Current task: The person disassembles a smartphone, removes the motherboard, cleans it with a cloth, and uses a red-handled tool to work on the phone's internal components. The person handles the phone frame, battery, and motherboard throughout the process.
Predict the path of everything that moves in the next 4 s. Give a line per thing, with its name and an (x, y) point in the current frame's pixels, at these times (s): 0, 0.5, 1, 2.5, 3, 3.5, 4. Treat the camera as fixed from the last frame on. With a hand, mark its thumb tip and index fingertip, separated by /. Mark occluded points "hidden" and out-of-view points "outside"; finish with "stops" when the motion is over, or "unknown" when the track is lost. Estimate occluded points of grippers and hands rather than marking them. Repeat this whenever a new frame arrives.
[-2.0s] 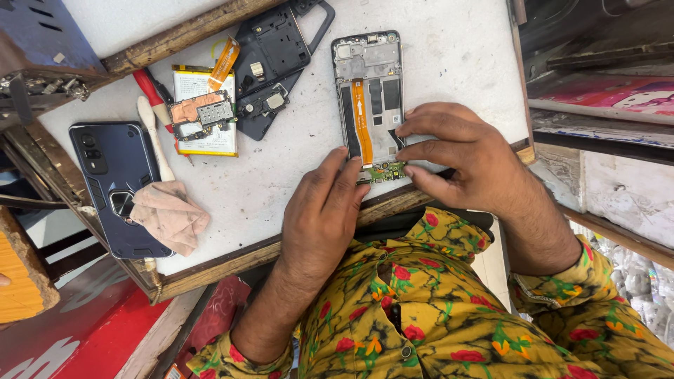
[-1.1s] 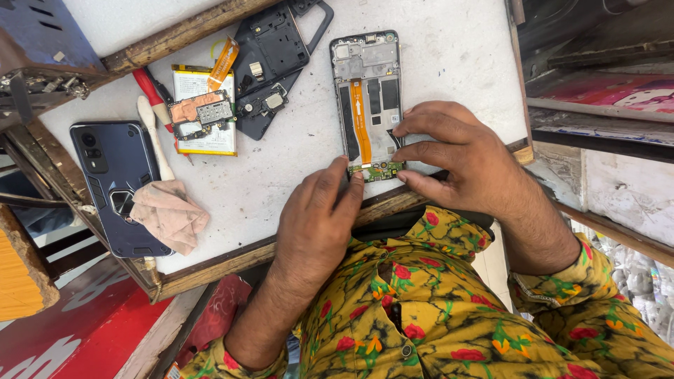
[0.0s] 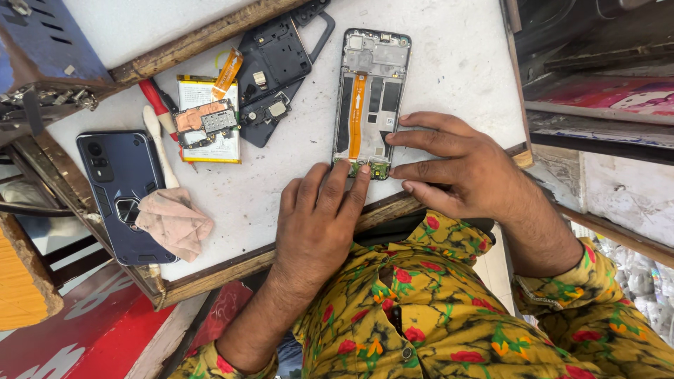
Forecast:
phone frame with orange flex cable: (372, 103) (378, 118) (385, 113) (388, 113) stops
small green circuit board: (370, 169) (378, 178) stops
left hand: (349, 202)/(361, 167) (370, 209)/(373, 177) (367, 209)/(371, 177) (370, 212)/(376, 183) stops
right hand: (408, 187)/(393, 175) (420, 192)/(405, 181) (431, 201)/(413, 182) (425, 200)/(402, 178) (425, 195)/(405, 176) (424, 192)/(402, 175) (433, 195)/(400, 173)

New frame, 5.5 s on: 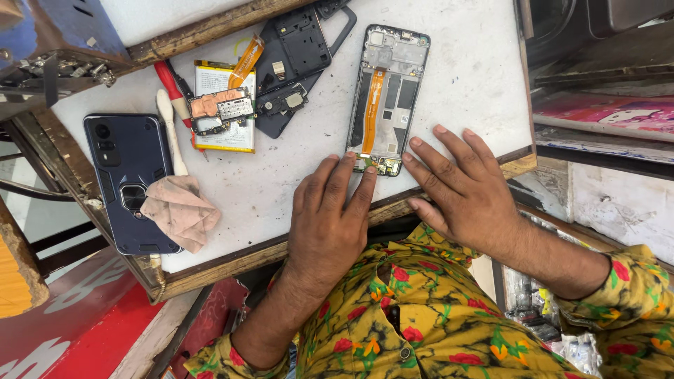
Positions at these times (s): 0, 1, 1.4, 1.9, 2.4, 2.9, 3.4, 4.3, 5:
left hand: (363, 201)/(369, 169) (366, 196)/(372, 164) (365, 199)/(371, 165) (360, 197)/(367, 164) (362, 199)/(371, 167) (360, 198)/(372, 166) (346, 206)/(371, 165) (365, 194)/(372, 163) (361, 192)/(369, 158)
right hand: (411, 203)/(407, 159) (405, 193)/(400, 157) (401, 195)/(393, 157) (397, 192)/(386, 155) (397, 193)/(385, 159) (399, 194)/(384, 160) (399, 192)/(386, 157) (398, 192)/(385, 156) (394, 183)/(383, 146)

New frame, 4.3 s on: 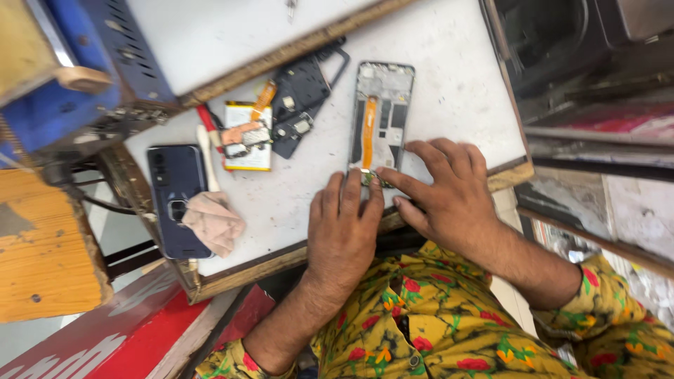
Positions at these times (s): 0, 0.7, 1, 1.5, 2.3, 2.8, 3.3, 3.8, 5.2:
phone frame with orange flex cable: (380, 123) (375, 119) (361, 118) stops
small black speaker cover: (292, 127) (292, 127) (292, 127) (295, 117) (272, 110) (280, 113) (281, 118) (287, 117) (307, 108)
small green circuit board: (370, 178) (365, 175) (365, 170) (351, 173) stops
left hand: (368, 206)/(371, 178) (365, 204)/(368, 173) (369, 198)/(365, 168) (299, 137)/(284, 120) (266, 116)/(271, 110) (281, 127)/(271, 98) (281, 129)/(271, 111) (279, 129)/(273, 111) (288, 126)/(282, 106)
right hand: (400, 204)/(383, 171) (396, 195)/(381, 162) (387, 177)/(378, 143) (392, 182)/(384, 149) (384, 154)/(376, 128) (297, 112)/(290, 96) (307, 115)/(292, 108) (304, 112)/(291, 108) (310, 119)/(297, 106)

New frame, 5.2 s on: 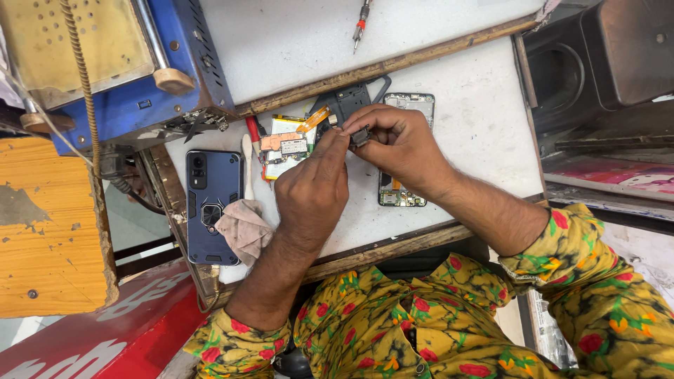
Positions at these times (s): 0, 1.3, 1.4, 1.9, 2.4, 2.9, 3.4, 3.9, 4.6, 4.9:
small black speaker cover: (358, 137) (355, 142) (344, 139) (337, 127) (344, 131) (343, 133) (333, 130) (331, 128) (334, 129) (323, 126)
left hand: (338, 152)/(338, 133) (338, 151)/(340, 131) (335, 147)/(332, 128) (340, 148)/(340, 129) (346, 153)/(347, 136) (341, 160)/(343, 143) (334, 153)/(339, 143) (330, 151)/(334, 142) (333, 150)/(339, 141) (321, 144)/(314, 127)

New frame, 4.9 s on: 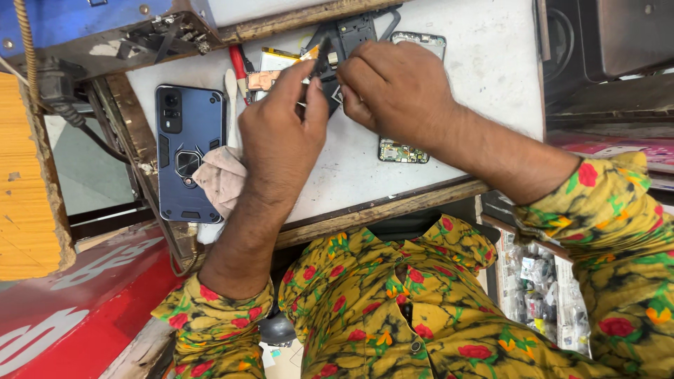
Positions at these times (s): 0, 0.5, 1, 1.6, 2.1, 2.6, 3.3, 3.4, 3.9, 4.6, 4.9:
small black speaker cover: (320, 61) (324, 61) (319, 56) (328, 58) (332, 60) (334, 63) (358, 86) (360, 83) (356, 142) (358, 149) (363, 165)
left hand: (317, 83)/(310, 62) (320, 85)/(311, 60) (318, 82)/(309, 55) (322, 87)/(313, 61) (323, 89)/(316, 69) (327, 87)/(320, 64) (342, 100)/(344, 82) (348, 101)/(349, 79) (344, 150)/(343, 130) (353, 162)/(358, 136) (364, 168)/(346, 157)
right hand: (348, 91)/(347, 75) (408, 132)/(396, 128) (375, 112)/(378, 100) (413, 147)/(405, 135) (417, 162)/(409, 146) (411, 163)/(406, 149) (432, 149)/(424, 135) (440, 138)/(434, 126) (410, 170)/(404, 152) (471, 122)/(462, 112) (461, 127)/(451, 120)

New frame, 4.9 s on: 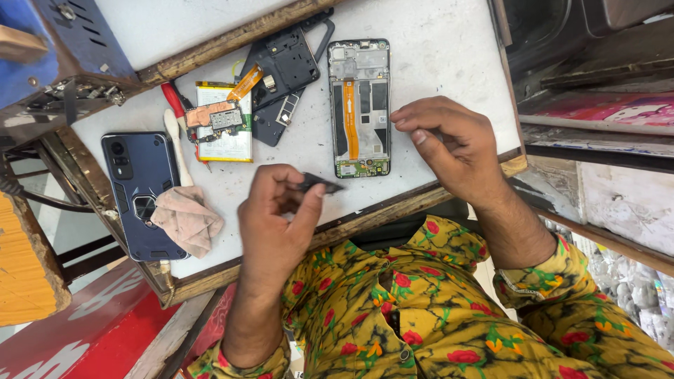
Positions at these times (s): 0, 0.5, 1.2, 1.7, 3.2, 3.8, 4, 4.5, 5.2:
phone frame with orange flex cable: (360, 108) (360, 108) (361, 108) (362, 108) (362, 107) (373, 105) (383, 108) (406, 161) (409, 186)
small black speaker cover: (319, 185) (357, 174) (368, 168) (367, 169) (364, 169) (372, 170) (372, 174) hidden hidden
left hand: (321, 188)/(300, 179) (355, 182)/(341, 158) (353, 186)/(349, 156) (349, 185)/(346, 155) (350, 169)/(342, 157) (362, 173)/(342, 147) (362, 175)/(350, 148) (354, 190)/(339, 172) (356, 189)/(350, 175)
right hand: (416, 133)/(404, 127) (381, 174)/(377, 157) (394, 143)/(388, 139) (394, 148)/(384, 140) (383, 181)/(379, 167) (386, 180)/(387, 171) (395, 186)/(392, 164) (397, 189)/(395, 181) (398, 192)/(385, 174)

